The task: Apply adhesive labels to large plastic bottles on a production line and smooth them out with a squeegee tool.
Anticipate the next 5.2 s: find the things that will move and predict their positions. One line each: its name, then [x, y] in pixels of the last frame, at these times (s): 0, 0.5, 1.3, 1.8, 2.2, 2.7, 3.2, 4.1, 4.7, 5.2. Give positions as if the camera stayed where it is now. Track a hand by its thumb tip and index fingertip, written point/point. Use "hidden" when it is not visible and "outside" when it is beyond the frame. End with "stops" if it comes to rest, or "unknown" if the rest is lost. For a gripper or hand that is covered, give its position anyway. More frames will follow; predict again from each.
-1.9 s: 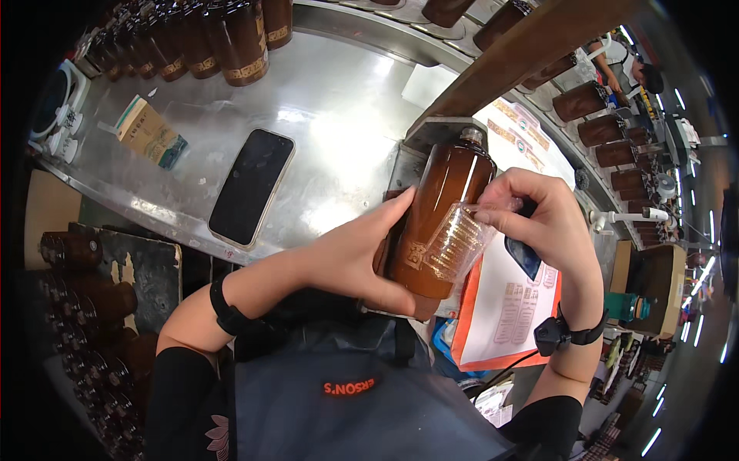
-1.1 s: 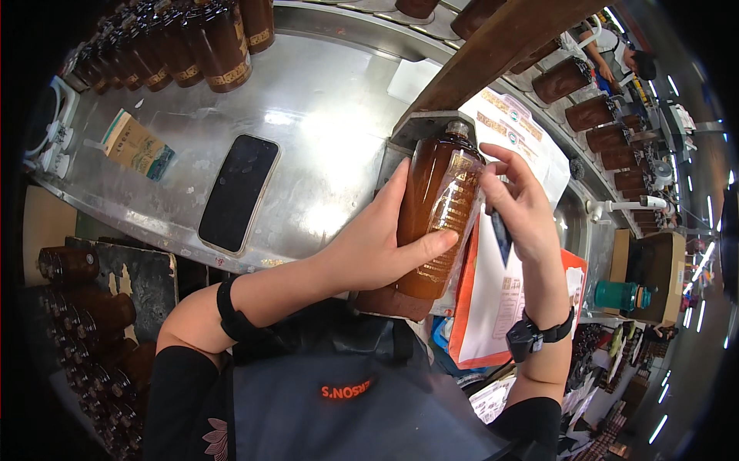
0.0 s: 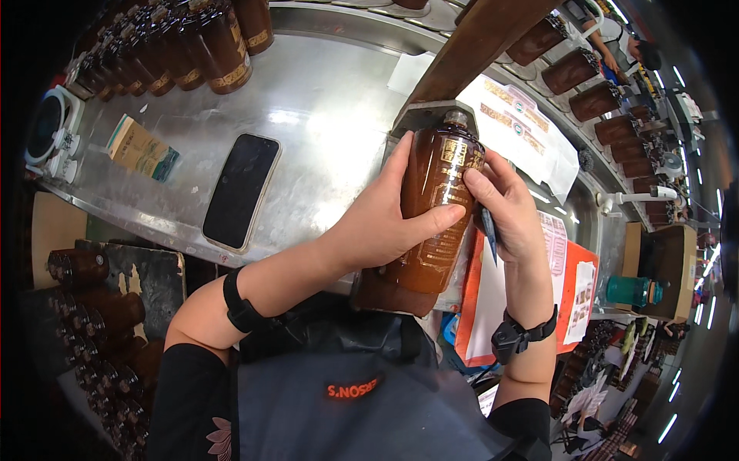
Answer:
clear label with gold text: [450, 202] [448, 203] [448, 208] [444, 206] [435, 203] stops
dark blue squeegee: [488, 230] [492, 224] [490, 227] [483, 225] [477, 225] [477, 234] [531, 95] [494, 127] [496, 159] [425, 326]
left hand: [459, 212]/[413, 140] [449, 175]/[433, 140] [454, 199]/[429, 144] [456, 202]/[433, 141] [445, 199]/[421, 140] unknown
right hand: [467, 171]/[463, 146] [473, 161]/[464, 149] [472, 167]/[464, 151] [468, 164]/[461, 146] [461, 164]/[458, 142] [460, 175]/[458, 145] [532, 100]/[537, 85] [495, 136]/[494, 117] [502, 172]/[505, 156] [450, 306]/[440, 299]

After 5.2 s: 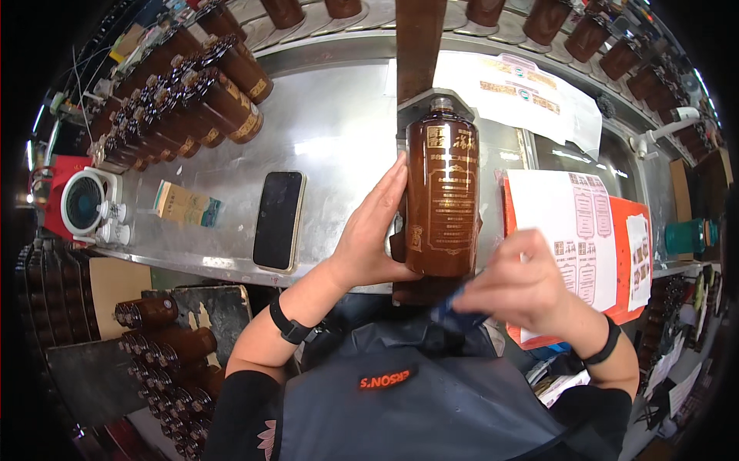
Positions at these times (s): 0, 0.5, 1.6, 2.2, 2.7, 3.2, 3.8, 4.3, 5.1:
amber plastic bottle: [442, 192] [450, 193] [468, 188] [451, 211] [106, 191] [121, 185] [110, 195] [117, 174] [117, 174]
clear label with gold text: [451, 190] [458, 186] [459, 177] [447, 217] hidden hidden hidden hidden hidden
amber plastic bottle: hidden hidden hidden hidden hidden hidden hidden outside [391, 218]
dark blue squeegee: [457, 311] [486, 243] [487, 276] [550, 174] hidden hidden hidden hidden [482, 166]
left hand: [424, 257]/[409, 163] [428, 260]/[413, 162] [437, 249]/[423, 150] [410, 145]/[429, 140] [98, 174]/[86, 191] [115, 169]/[100, 195] [109, 184]/[102, 194] [93, 154]/[85, 149] [418, 219]/[385, 144]
right hand: [483, 289]/[465, 282] [498, 248]/[491, 227] [512, 237]/[494, 226] [552, 174]/[551, 152] [589, 175]/[595, 150] [553, 165]/[571, 156] [581, 27]/[573, 21] outside [413, 119]/[423, 135]

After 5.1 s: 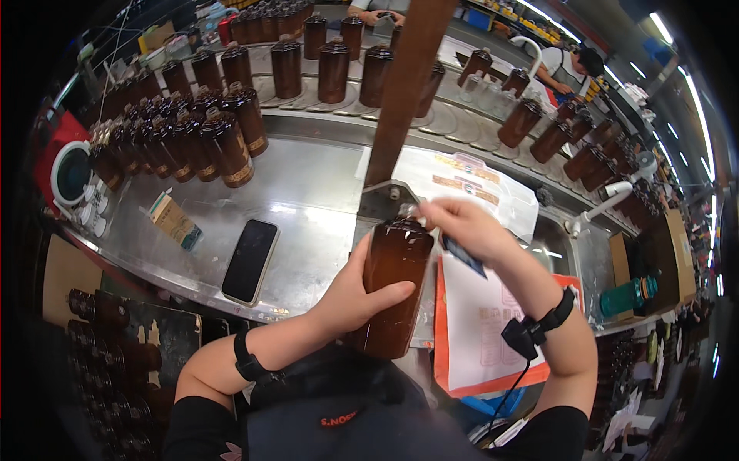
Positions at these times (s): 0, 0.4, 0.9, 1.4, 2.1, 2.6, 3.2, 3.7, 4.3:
amber plastic bottle: [393, 286] [381, 276] [377, 271] [377, 270] [373, 261] [370, 252] stops
gold band label with round green logo: [466, 169] [466, 169] [466, 169] [466, 169] [458, 169] [468, 157] [451, 212] [393, 288] [374, 289]
dark blue squeegee: [462, 255] [441, 281] [510, 227] [557, 254] [508, 200] [514, 183] [503, 254] [469, 332] [449, 325]
left hand: [412, 290]/[388, 227] [384, 253]/[385, 239] [379, 258]/[373, 231] [361, 259]/[354, 227] [354, 249]/[348, 222] [354, 236]/[352, 202] [450, 238]/[458, 222] [356, 278]/[370, 277] [338, 285]/[343, 290]
right hand: [417, 210]/[417, 224] [404, 236]/[404, 230] [495, 202]/[501, 211] [533, 230]/[533, 245] [491, 184]/[498, 178] [503, 159]/[504, 157] [486, 226]/[483, 203] [430, 311]/[429, 305] [415, 298]/[420, 299]

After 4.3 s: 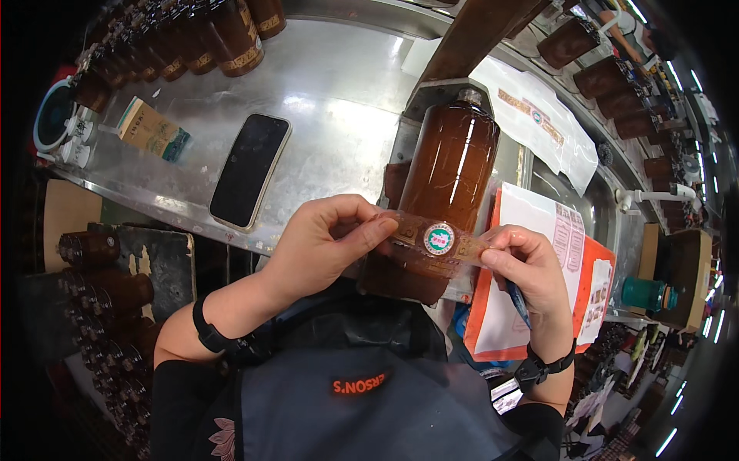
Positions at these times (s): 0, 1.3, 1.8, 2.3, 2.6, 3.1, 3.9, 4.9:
amber plastic bottle: [447, 184] [447, 184] [447, 184] [447, 184] [447, 184] [439, 180] [434, 181] [429, 177]
gold band label with round green logo: [438, 239] [442, 234] [443, 234] [446, 236] [439, 235] [426, 237] [430, 233] [393, 226]
dark blue squeegee: [517, 302] [520, 294] [513, 289] [507, 285] [508, 282] [481, 289] [479, 288] hidden
left hand: [387, 225]/[390, 229] [388, 222]/[387, 232] [386, 220]/[388, 227] [380, 213]/[385, 198] [349, 170]/[338, 126] [418, 235]/[400, 146] [421, 274]/[407, 132] [383, 263]/[391, 138]
right hand: [482, 256]/[489, 258] [490, 249]/[495, 251] [485, 244]/[489, 246] [481, 241]/[482, 241] [492, 227]/[492, 197] [456, 234]/[453, 197] [454, 226]/[463, 185] [445, 224]/[436, 206]

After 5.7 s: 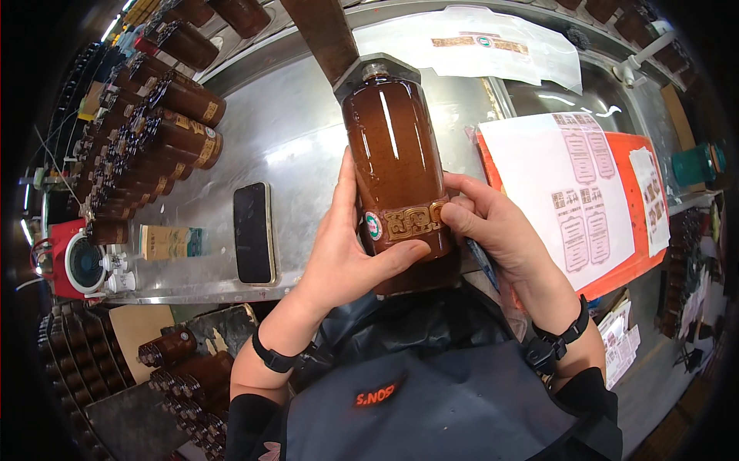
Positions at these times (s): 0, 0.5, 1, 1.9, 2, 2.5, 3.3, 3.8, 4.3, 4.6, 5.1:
amber plastic bottle: [397, 167] [397, 167] [399, 167] [400, 169] [399, 169] [395, 168] [403, 166] [387, 173] [389, 171] [393, 172] [382, 170]
gold band label with round green logo: [403, 221] [408, 220] [407, 221] [405, 227] [405, 227] [400, 225] [413, 218] [424, 210] [426, 213] [447, 204] [392, 206]
dark blue squeegee: [485, 267] [488, 258] [487, 259] [485, 267] [485, 267] [462, 181] [505, 153] [467, 228] [449, 294] [489, 268] [409, 305]
left hand: [421, 247]/[354, 144] [410, 223]/[359, 145] [421, 241]/[364, 142] [422, 234]/[375, 150] [423, 234]/[375, 147] [411, 254]/[339, 147] [412, 252]/[357, 139] [413, 245]/[360, 143] [415, 251]/[378, 149] [427, 244]/[393, 143] [413, 242]/[336, 152]
right hand: [436, 209]/[430, 183] [442, 204]/[432, 186] [443, 203]/[429, 183] [433, 224]/[428, 187] [432, 225]/[428, 187] [484, 166]/[474, 142] [496, 149]/[496, 132] [499, 255]/[466, 229] [478, 301]/[450, 283] [480, 282]/[462, 251] [413, 307]/[402, 295]

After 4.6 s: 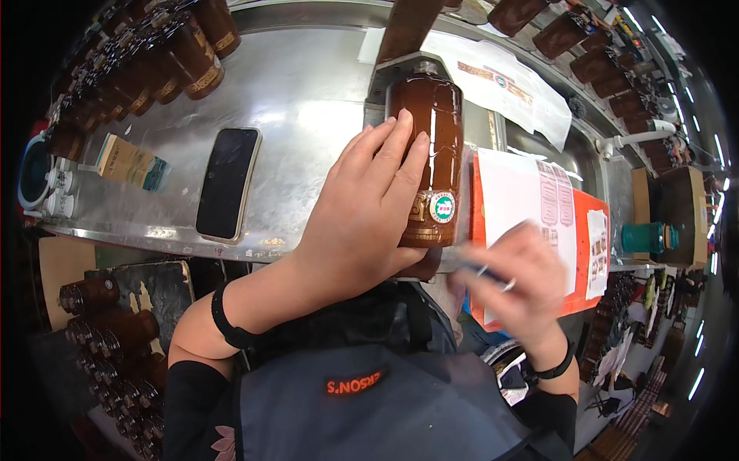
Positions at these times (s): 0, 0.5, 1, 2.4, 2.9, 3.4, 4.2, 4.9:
amber plastic bottle: [424, 159] [395, 151] [410, 156] stops
gold band label with round green logo: [438, 206] [394, 197] [423, 208] stops
dark blue squeegee: [476, 269] [400, 289] [437, 284] [497, 219] [467, 238] [526, 217] [449, 253] [505, 123]
left hand: [411, 238]/[428, 135] [399, 232]/[361, 123] [416, 244]/[418, 145] [414, 239]/[372, 132] [423, 247]/[368, 124] [416, 219]/[370, 122] [424, 256]/[366, 115] [421, 255]/[369, 117]
right hand: [460, 281]/[459, 247] [399, 292]/[400, 276] [439, 289]/[438, 266] [489, 236]/[500, 206] [474, 267]/[461, 221] [518, 233]/[529, 203] [467, 279]/[445, 235] [498, 136]/[498, 108]

